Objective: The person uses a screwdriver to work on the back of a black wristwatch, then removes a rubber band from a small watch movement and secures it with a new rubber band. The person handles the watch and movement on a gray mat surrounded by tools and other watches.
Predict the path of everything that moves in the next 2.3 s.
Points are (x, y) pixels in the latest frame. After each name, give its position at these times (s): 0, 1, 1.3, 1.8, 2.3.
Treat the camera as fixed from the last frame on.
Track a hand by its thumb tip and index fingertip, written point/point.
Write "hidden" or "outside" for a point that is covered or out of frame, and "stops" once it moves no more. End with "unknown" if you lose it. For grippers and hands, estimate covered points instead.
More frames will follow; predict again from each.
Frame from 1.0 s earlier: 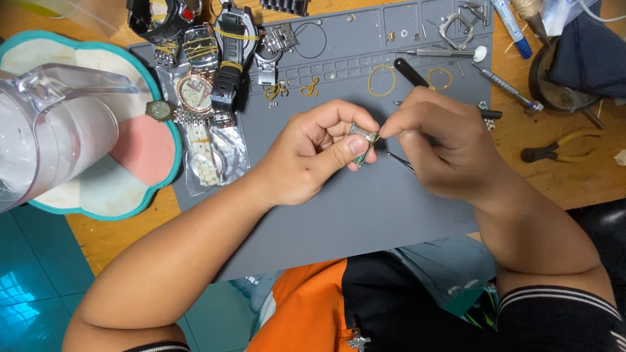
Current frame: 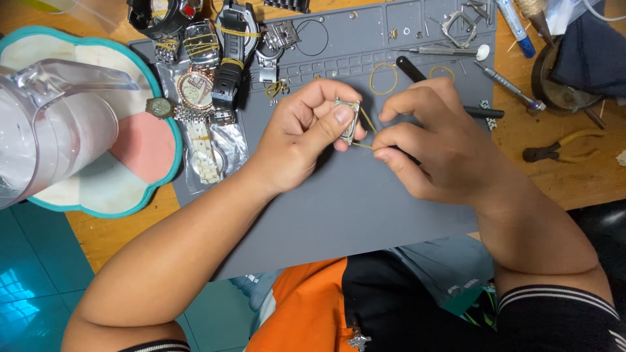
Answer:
small rectangular silver watch case: (347, 120) (343, 107) (353, 106) (344, 110) (353, 110)
yellow rubber band: (366, 132) (387, 96) (381, 82) stops
black pen-shaped screwdriver: (477, 111) (477, 111) (477, 111) (477, 111) (446, 97)
left hand: (348, 114)/(360, 105) (341, 109)/(349, 86) (337, 114)/(355, 79) (349, 114)/(350, 90) (355, 125)/(341, 110)
right hand: (381, 144)/(381, 149) (396, 79)/(390, 83) (395, 65)/(391, 72) (409, 121)/(422, 95) (444, 104)/(445, 94)

